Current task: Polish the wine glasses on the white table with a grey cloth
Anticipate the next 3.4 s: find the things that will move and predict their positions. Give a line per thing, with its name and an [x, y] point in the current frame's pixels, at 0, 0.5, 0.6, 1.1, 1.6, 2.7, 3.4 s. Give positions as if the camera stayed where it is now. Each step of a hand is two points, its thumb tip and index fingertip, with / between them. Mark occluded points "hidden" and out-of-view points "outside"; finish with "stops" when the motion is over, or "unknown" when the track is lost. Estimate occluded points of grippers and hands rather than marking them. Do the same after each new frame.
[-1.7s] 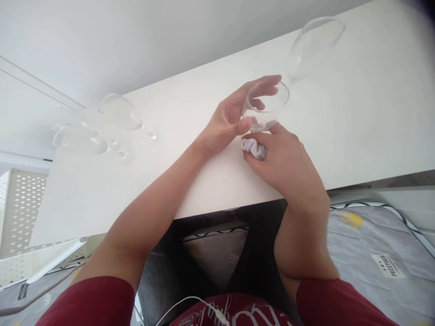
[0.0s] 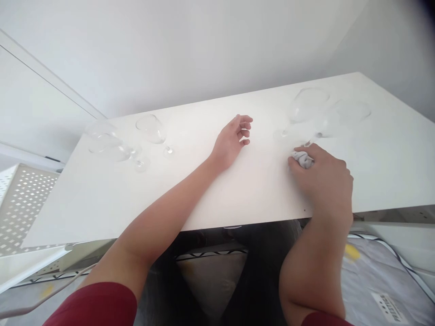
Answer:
clear wine glass: [338, 120] [335, 121] [323, 126] [318, 128] [281, 142] stops
clear wine glass: [153, 131] [153, 131] [153, 131] [153, 131] [153, 131] [189, 87] [203, 117]
crumpled grey cloth: [302, 159] [301, 159] [299, 158] [296, 159] [240, 171] [205, 110] [226, 119]
left hand: [228, 112]/[241, 116] [235, 115]/[240, 119] [236, 115]/[240, 121] [235, 114]/[237, 123] [234, 115]/[222, 138] [215, 123]/[222, 121] [186, 110]/[201, 112]
right hand: [294, 161]/[292, 155] [292, 159]/[292, 156] [289, 158]/[289, 162] [289, 160]/[289, 163] [233, 172]/[230, 165] [194, 98]/[203, 108] [234, 96]/[225, 105]

